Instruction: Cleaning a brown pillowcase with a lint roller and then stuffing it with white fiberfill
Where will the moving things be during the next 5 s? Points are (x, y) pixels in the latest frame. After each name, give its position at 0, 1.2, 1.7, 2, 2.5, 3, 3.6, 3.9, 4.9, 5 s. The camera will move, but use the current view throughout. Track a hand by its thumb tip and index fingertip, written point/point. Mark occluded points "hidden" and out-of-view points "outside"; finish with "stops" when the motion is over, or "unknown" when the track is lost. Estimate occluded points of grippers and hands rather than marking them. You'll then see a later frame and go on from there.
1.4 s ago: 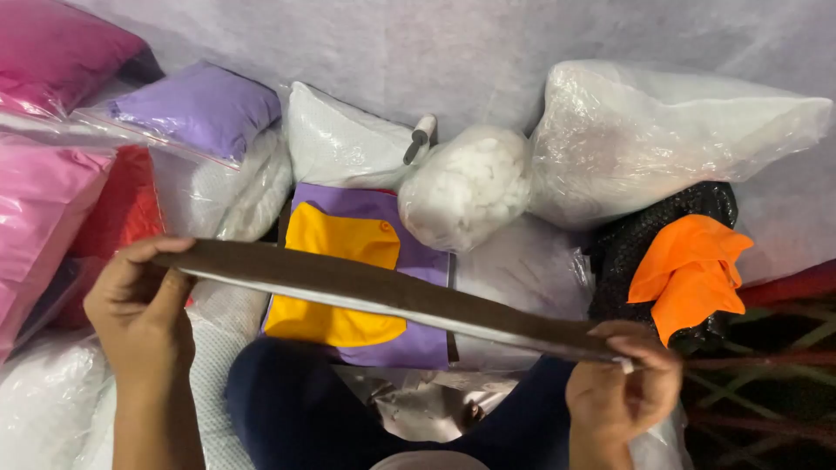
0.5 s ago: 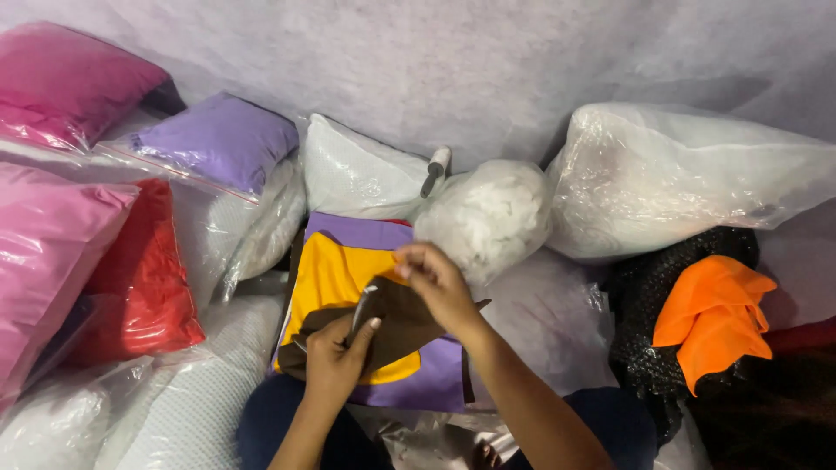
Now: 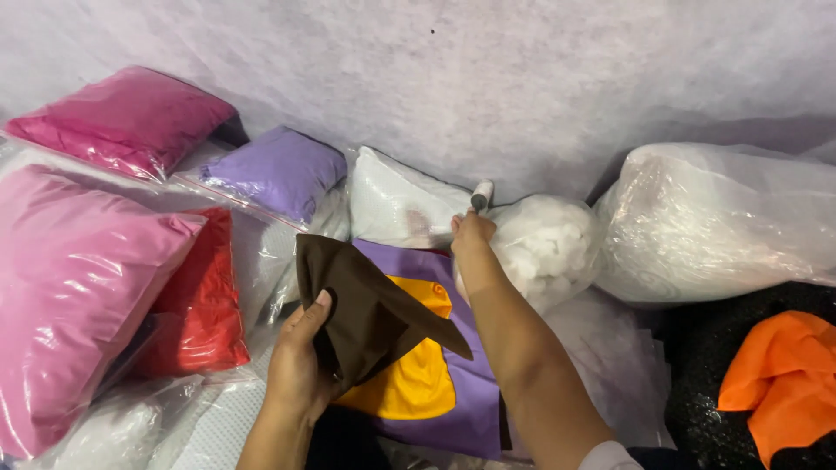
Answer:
brown pillowcase: (363, 313) (390, 242) (403, 362) (403, 367) (403, 362) (398, 374) stops
white lint roller with gray handle: (479, 200) (507, 302) (469, 386) (422, 403) (399, 410) (430, 358) (405, 408) (406, 412) (432, 362) (413, 407)
left hand: (319, 299)/(343, 299) (334, 234)/(354, 215) (320, 409)/(329, 393) (327, 419)/(333, 407) (317, 425)/(328, 414) (311, 424)/(323, 416) (315, 421)/(325, 411) stops
right hand: (473, 206)/(469, 212) (441, 320)/(484, 314) (474, 438)/(483, 408) (452, 434)/(456, 426) (432, 416)/(447, 406) (458, 382)/(470, 382) (442, 415)/(448, 410) (444, 413)/(448, 407) (460, 387)/(463, 370) (448, 415)/(446, 399)

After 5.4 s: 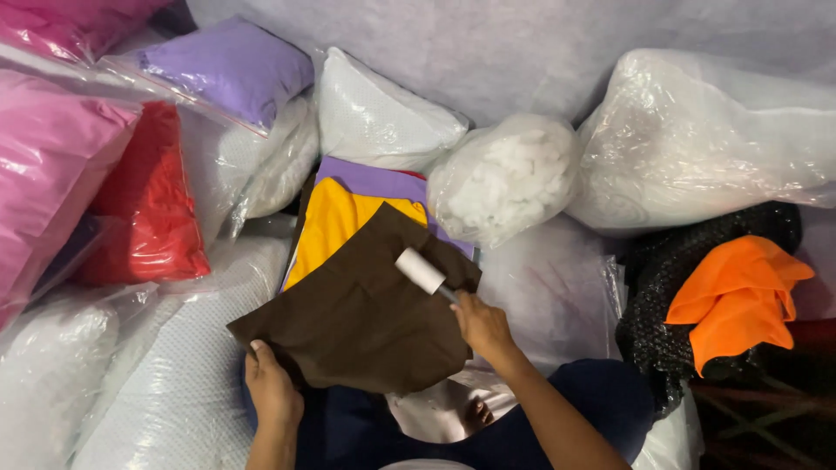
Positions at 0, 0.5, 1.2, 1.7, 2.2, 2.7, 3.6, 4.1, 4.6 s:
brown pillowcase: (366, 309) (378, 303) (373, 291) (410, 280) (423, 272) (442, 290) (520, 291) (440, 291) (437, 304)
white lint roller with gray handle: (432, 279) (443, 285) (454, 338) (477, 306) (509, 266) (547, 282) (582, 308) (399, 317) (422, 305)
left hand: (255, 344)/(270, 334) (349, 358)/(344, 350) (355, 329)/(323, 320) (375, 317)/(370, 276) (394, 208)/(397, 195) (425, 191)/(443, 187) (461, 211)/(488, 218) (355, 316)/(329, 295) (352, 328)/(346, 311)
right hand: (455, 307)/(461, 296) (466, 313)/(472, 300) (407, 374)/(430, 364) (457, 320)/(468, 290) (469, 277)/(488, 258) (521, 360)/(496, 292) (527, 365)/(553, 334) (414, 348)/(417, 345) (439, 327)/(447, 329)

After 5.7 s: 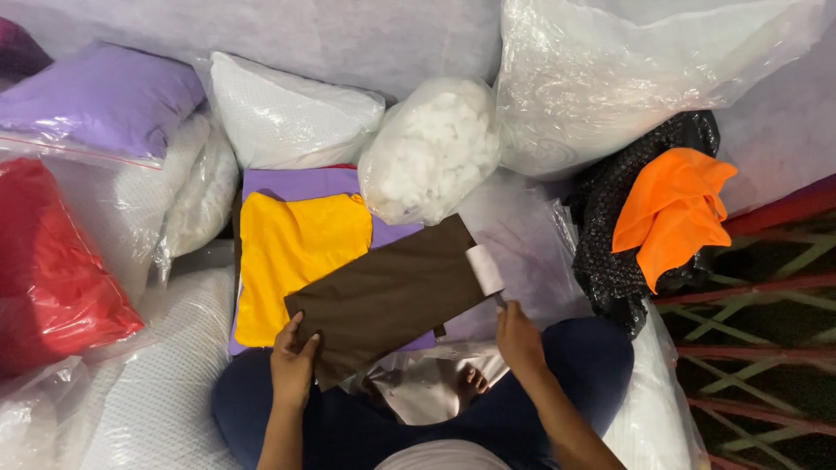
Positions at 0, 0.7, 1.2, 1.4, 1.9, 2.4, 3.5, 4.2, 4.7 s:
brown pillowcase: (387, 300) (399, 318) (425, 397) (426, 376) (413, 311) (407, 285) (422, 303) stops
white lint roller with gray handle: (490, 282) (484, 292) (466, 312) (511, 273) (535, 280) (578, 225) (481, 261) (497, 302) (494, 289)
left hand: (316, 341)/(302, 316) (338, 394)/(380, 359) outside (393, 433)/(396, 431) (320, 362)/(329, 344) (309, 303)/(309, 292) (344, 351)/(345, 345) (338, 347)/(342, 344) (338, 347)/(341, 341)
right hand: (500, 314)/(506, 313) (486, 306)/(465, 320) (439, 342)/(454, 341) (474, 305)/(492, 302) (492, 307)/(504, 303) (521, 258)/(542, 255) (484, 286)/(496, 285) (499, 332)/(508, 332) (493, 317)/(508, 322)

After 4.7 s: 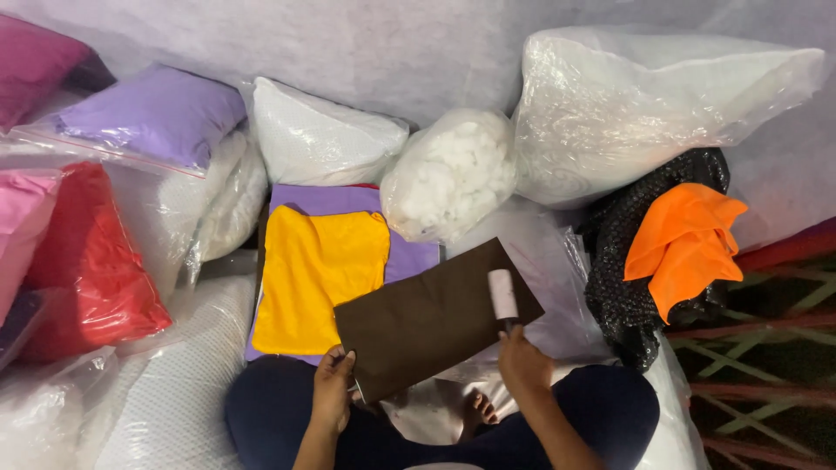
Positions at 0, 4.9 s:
white lint roller with gray handle: (506, 309) (369, 120)
left hand: (350, 356)/(353, 350) (383, 389)/(376, 384)
right hand: (503, 338)/(518, 343) (377, 376)/(378, 363)

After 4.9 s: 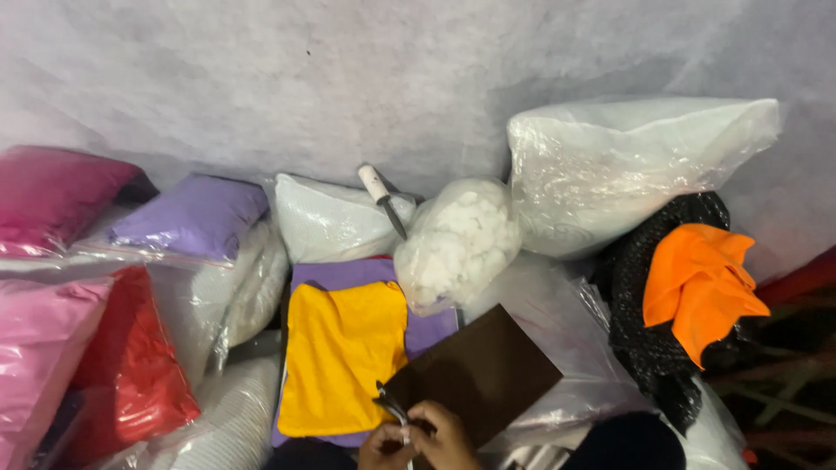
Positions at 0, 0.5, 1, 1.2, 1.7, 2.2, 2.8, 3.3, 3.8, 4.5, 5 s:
brown pillowcase: (473, 375) (434, 346) (461, 353) (464, 346) (445, 345) (426, 368) (439, 343) (447, 366) (444, 372) (431, 389) (445, 386)
left hand: (416, 448)/(409, 443) (353, 381)/(339, 383) (329, 359)/(323, 352) (321, 341)/(304, 325) (319, 337)/(326, 332) (300, 343)/(315, 362) (308, 350)/(331, 333) (339, 345)/(354, 339) (367, 386)/(366, 365) (328, 398)/(349, 390) (354, 391)/(360, 380)
right hand: (410, 433)/(410, 420) (517, 343)/(532, 337) (575, 346)/(584, 318) (594, 321)/(606, 303) (556, 311)/(565, 325) (530, 334)/(538, 335) (575, 308)/(545, 298) (550, 328)/(532, 323) (540, 392)/(527, 371) (511, 401)/(520, 379) (540, 365)/(536, 337)

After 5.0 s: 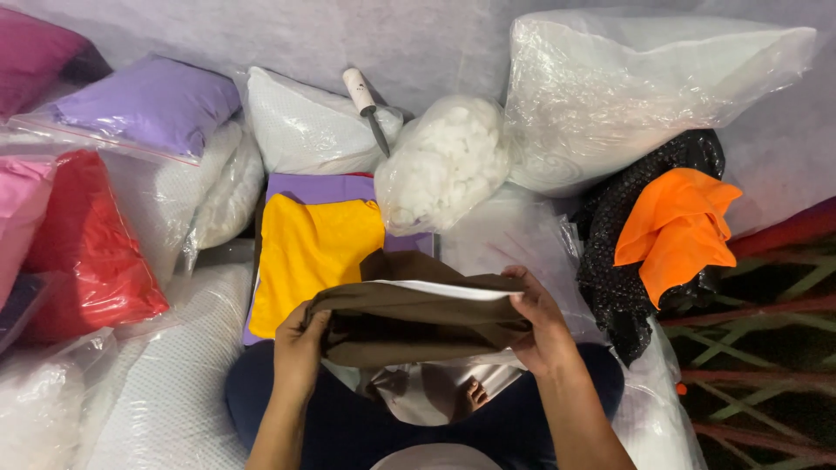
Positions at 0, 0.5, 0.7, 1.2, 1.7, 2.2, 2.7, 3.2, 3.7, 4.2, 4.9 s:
brown pillowcase: (415, 315) (416, 297) (427, 285) (422, 311) (422, 327) (430, 304) (425, 316) (412, 319) (422, 322) (423, 280) (420, 323)
left hand: (324, 314)/(332, 304) (301, 260)/(333, 267) (292, 260)/(328, 269) (360, 349)/(359, 332) (342, 321)/(354, 317) (332, 279)/(349, 278) (338, 314)/(351, 312) (308, 293)/(338, 293) (373, 339)/(370, 322) (330, 273)/(344, 267) (331, 295)/(343, 300)
right hand: (510, 301)/(510, 274) (521, 266)/(520, 258) (551, 246)/(540, 243) (472, 357)/(477, 336) (502, 319)/(487, 312) (541, 271)/(523, 273) (520, 294)/(511, 294) (495, 307)/(496, 311) (484, 334)/(492, 294) (538, 272)/(534, 264) (499, 310)/(486, 301)

